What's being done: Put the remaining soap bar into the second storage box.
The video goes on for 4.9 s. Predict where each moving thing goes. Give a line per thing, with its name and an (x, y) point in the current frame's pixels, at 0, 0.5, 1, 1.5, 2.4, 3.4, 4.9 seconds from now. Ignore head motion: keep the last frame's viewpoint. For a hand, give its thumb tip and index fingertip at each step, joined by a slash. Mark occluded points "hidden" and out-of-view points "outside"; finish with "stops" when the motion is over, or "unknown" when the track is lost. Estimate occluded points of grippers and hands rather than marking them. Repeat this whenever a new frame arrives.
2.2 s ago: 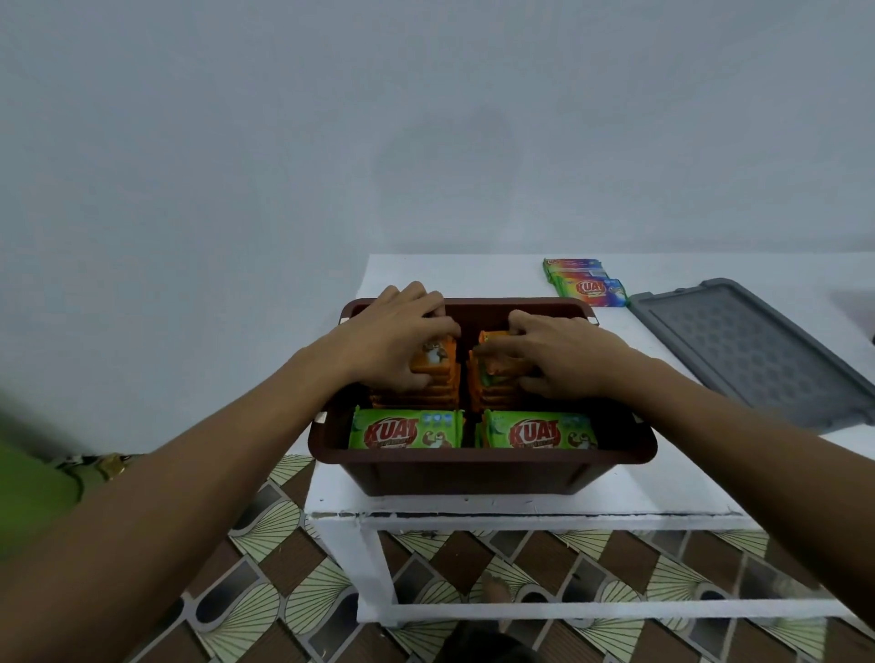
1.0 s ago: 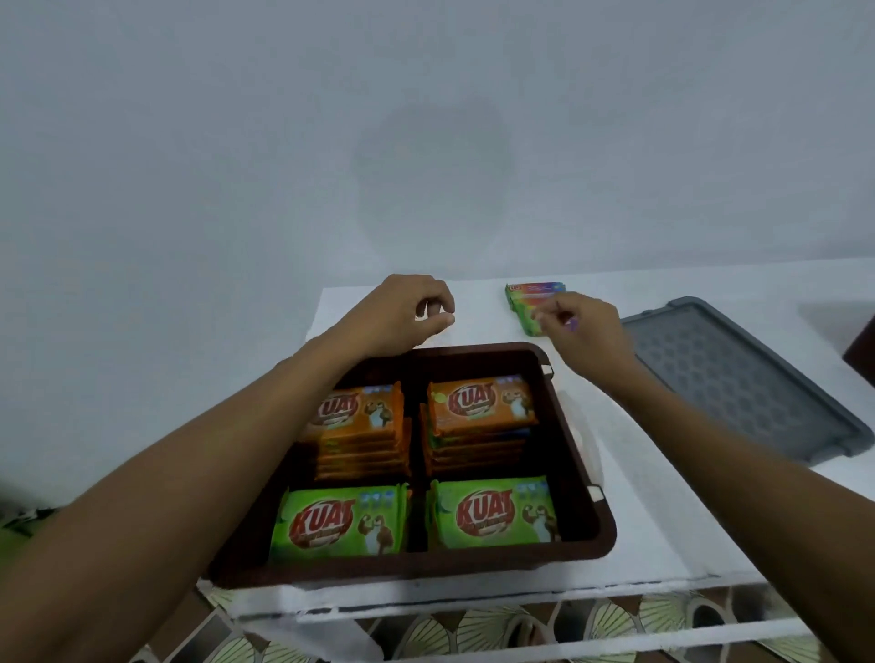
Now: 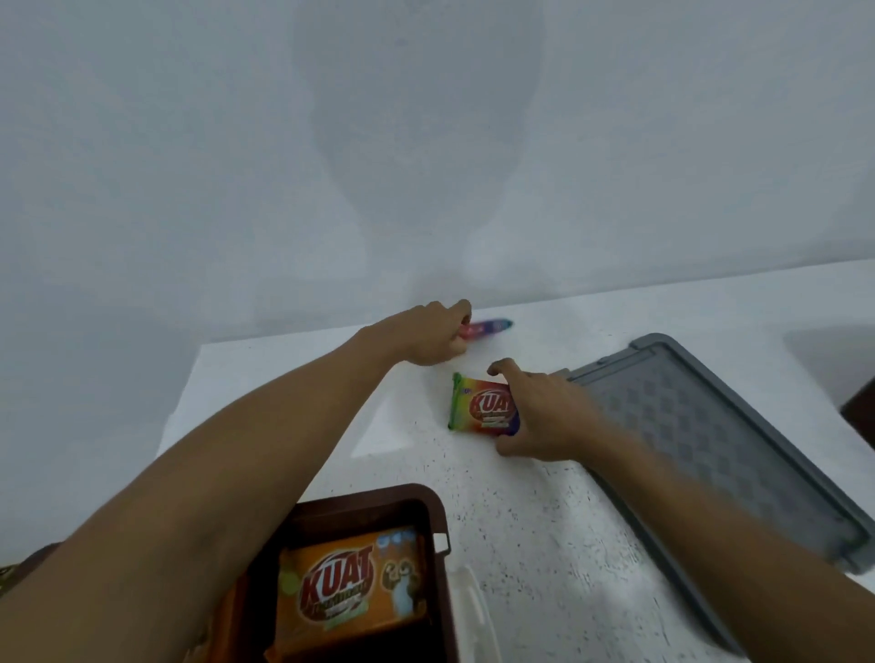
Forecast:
rainbow-wrapped Kuat bar: (480, 328) (349, 339) (170, 517) outside outside outside outside
rainbow-wrapped Kuat bar: (488, 406) (469, 390) (389, 526) outside outside outside outside
brown storage box of wrapped bars: (287, 608) (287, 608) (287, 608) (287, 608) (287, 608) (464, 600) (479, 639)
left hand: (464, 341)/(463, 322) (333, 304)/(339, 336) (143, 513)/(172, 485) outside outside outside (408, 604)/(435, 518)
right hand: (487, 440)/(486, 371) (454, 417)/(474, 368) (377, 499)/(386, 464) outside outside (521, 625)/(568, 603) (493, 613)/(451, 590)

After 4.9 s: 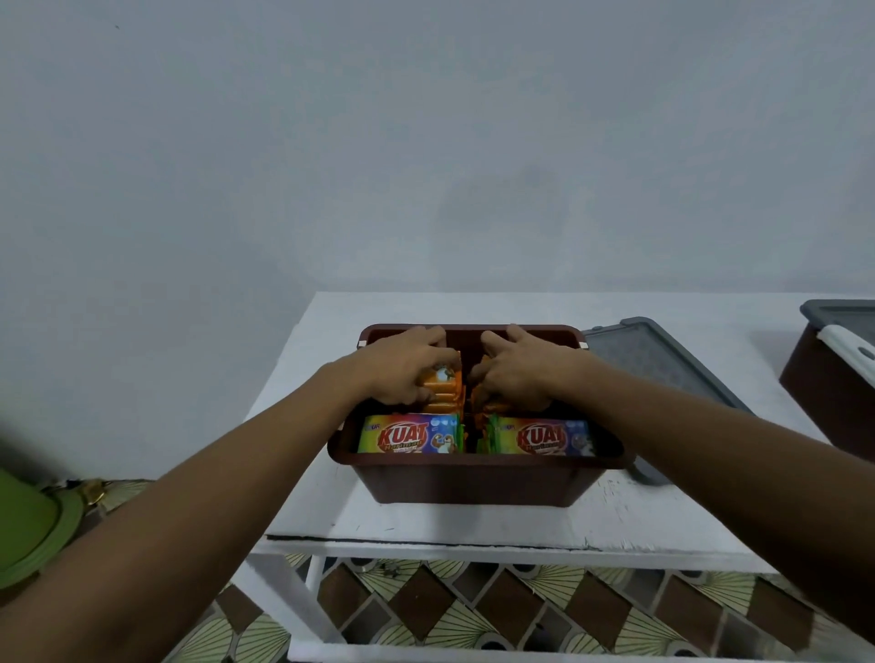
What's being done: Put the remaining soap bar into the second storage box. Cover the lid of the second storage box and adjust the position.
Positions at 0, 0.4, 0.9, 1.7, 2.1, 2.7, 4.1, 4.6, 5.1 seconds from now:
gray plastic lid: (659, 376) (659, 376) (659, 376) (659, 376) (659, 376) (659, 376) (721, 498) (655, 399) (480, 378)
left hand: (438, 396)/(460, 359) (445, 407)/(468, 389) (448, 414)/(470, 399) (440, 404)/(439, 352) (452, 402)/(433, 403) (442, 409)/(437, 425) (762, 451)/(711, 385) (656, 321)/(620, 301) (405, 352)/(390, 344)
right hand: (486, 408)/(463, 402) (530, 394)/(483, 359) (543, 387)/(502, 353) (527, 405)/(533, 375) (519, 404)/(528, 406) (535, 419)/(515, 413) outside (830, 470)/(810, 453) (616, 380)/(590, 361)

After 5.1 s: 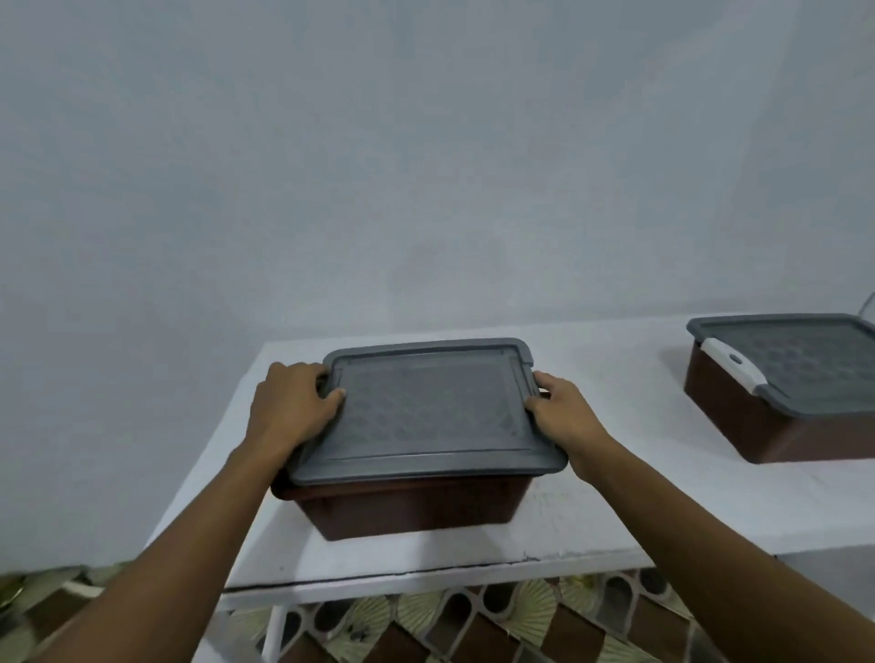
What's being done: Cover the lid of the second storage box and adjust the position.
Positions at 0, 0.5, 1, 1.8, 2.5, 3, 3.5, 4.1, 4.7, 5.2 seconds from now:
gray plastic lid: (425, 410) (424, 408) (417, 421) (494, 384) (494, 387) (492, 385) (496, 346) (488, 299) (491, 293) (495, 294)
brown storage box of wrapped bars: (421, 492) (421, 492) (415, 502) (495, 454) (495, 459) (496, 458) (502, 404) (494, 346) stops
left hand: (345, 389)/(332, 383) (324, 387)/(321, 363) (310, 418)/(300, 411) (390, 359)/(396, 369) (428, 360)/(410, 343) (428, 374)/(410, 356) (427, 329)/(418, 322) (434, 289)/(428, 285) (503, 299)/(490, 302) (752, 338)/(698, 335)
right hand: (533, 398)/(512, 383) (523, 391)/(508, 378) (513, 410)/(511, 415) (584, 376)/(581, 381) (576, 360)/(579, 380) (570, 372)/(585, 357) (588, 333)/(580, 323) (559, 284)/(555, 282) (592, 307)/(588, 296) outside

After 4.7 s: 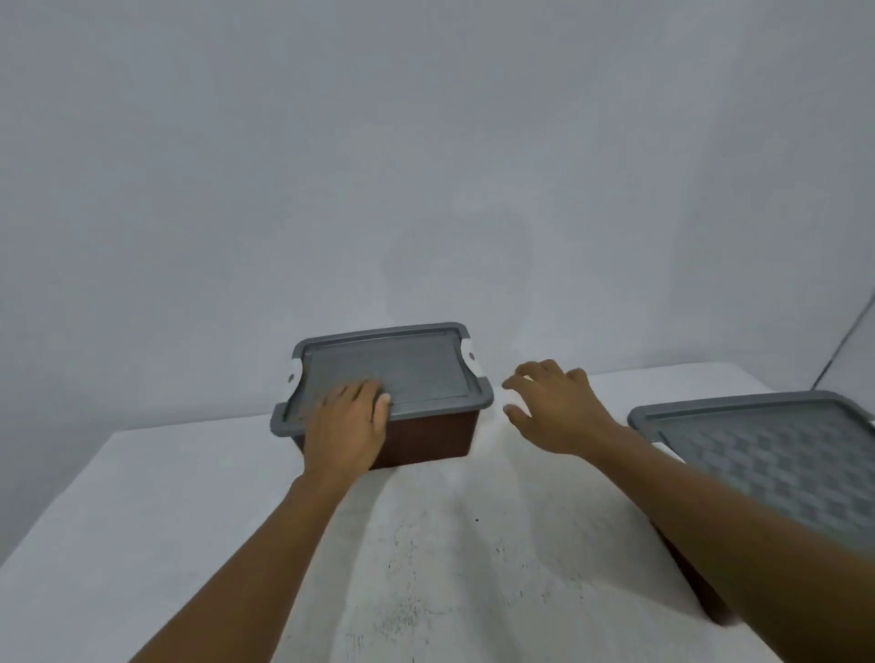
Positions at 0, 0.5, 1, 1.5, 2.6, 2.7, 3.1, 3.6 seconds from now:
brown storage box with gray lid and sticker: (772, 485) (775, 497) (684, 500) (620, 494) (574, 391) (571, 386) (561, 373) (571, 372)
left hand: (385, 393)/(379, 389) (712, 461)/(643, 440) (621, 492)/(615, 460) (590, 514)/(528, 474) (525, 384)/(505, 388) (521, 375)/(503, 378) (529, 359)/(500, 361) (541, 382)/(513, 377)
right hand: (506, 399)/(506, 377) outside (826, 480)/(825, 440) (769, 462)/(749, 437) (683, 361)/(668, 357) (675, 354)/(661, 353) (664, 344)/(650, 335) (613, 398)/(616, 376)

